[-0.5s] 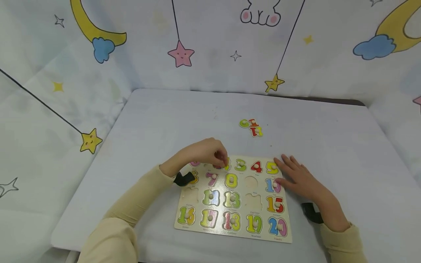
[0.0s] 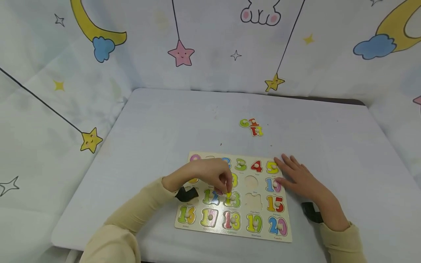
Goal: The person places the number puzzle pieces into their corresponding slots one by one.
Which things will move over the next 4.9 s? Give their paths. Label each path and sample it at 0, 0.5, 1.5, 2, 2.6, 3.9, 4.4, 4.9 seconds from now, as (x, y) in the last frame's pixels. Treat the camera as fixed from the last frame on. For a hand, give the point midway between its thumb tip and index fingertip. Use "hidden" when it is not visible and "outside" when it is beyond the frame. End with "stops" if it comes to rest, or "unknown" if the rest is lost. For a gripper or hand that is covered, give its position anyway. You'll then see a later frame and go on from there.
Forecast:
pink and yellow number 14 piece: (226, 191) (245, 202) (254, 202) stops
left hand: (229, 194) (251, 204) (260, 203) (258, 203) (259, 206) (260, 125) (260, 129) (261, 135)

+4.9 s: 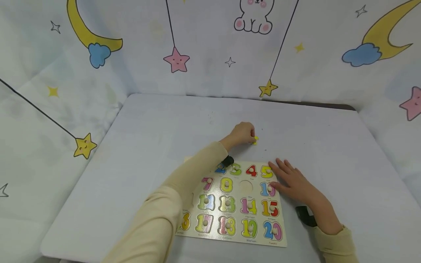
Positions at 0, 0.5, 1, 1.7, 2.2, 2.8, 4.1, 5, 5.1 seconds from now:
yellow and red number 11 piece: (255, 140) (255, 145) (257, 147) (251, 149) (233, 159) (197, 196) (184, 202) stops
left hand: (255, 139) (256, 144) (258, 147) (252, 148) (233, 160) (196, 195) (185, 201) (189, 200) (188, 199)

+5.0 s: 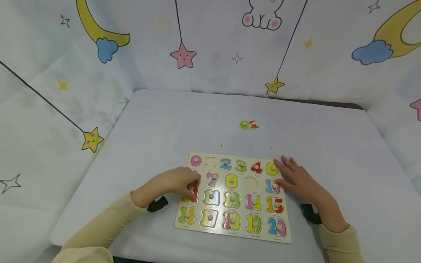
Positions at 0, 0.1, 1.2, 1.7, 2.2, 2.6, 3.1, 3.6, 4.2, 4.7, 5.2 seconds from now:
green number 9 piece: (245, 125) (245, 125) (245, 125) (245, 125) (247, 125) (249, 124) (246, 124) (255, 147) (254, 176) (252, 180) (252, 183)
left hand: (194, 195) (194, 195) (243, 132) (244, 121) (246, 126) (248, 124) (248, 121) (259, 144) (260, 173) (258, 176) (259, 180)

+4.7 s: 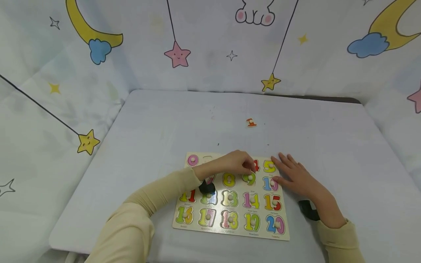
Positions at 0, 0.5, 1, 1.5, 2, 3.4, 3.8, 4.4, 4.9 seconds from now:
left hand: (255, 174) (256, 178) (258, 179) (256, 180) (253, 182) (261, 121) (258, 120) (264, 124) (257, 129)

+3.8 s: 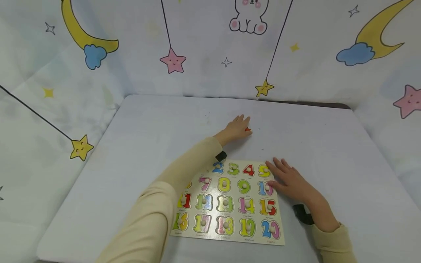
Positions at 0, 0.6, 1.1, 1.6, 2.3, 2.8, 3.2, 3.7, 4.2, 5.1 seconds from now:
orange-red number 1 piece: (248, 130) hidden hidden (244, 135) (243, 136) (243, 138) (241, 138) (221, 146) (207, 166) (202, 167)
left hand: (252, 124) (258, 129) (252, 134) (246, 133) (244, 133) (246, 137) (244, 137) (225, 144) (212, 163) (205, 166)

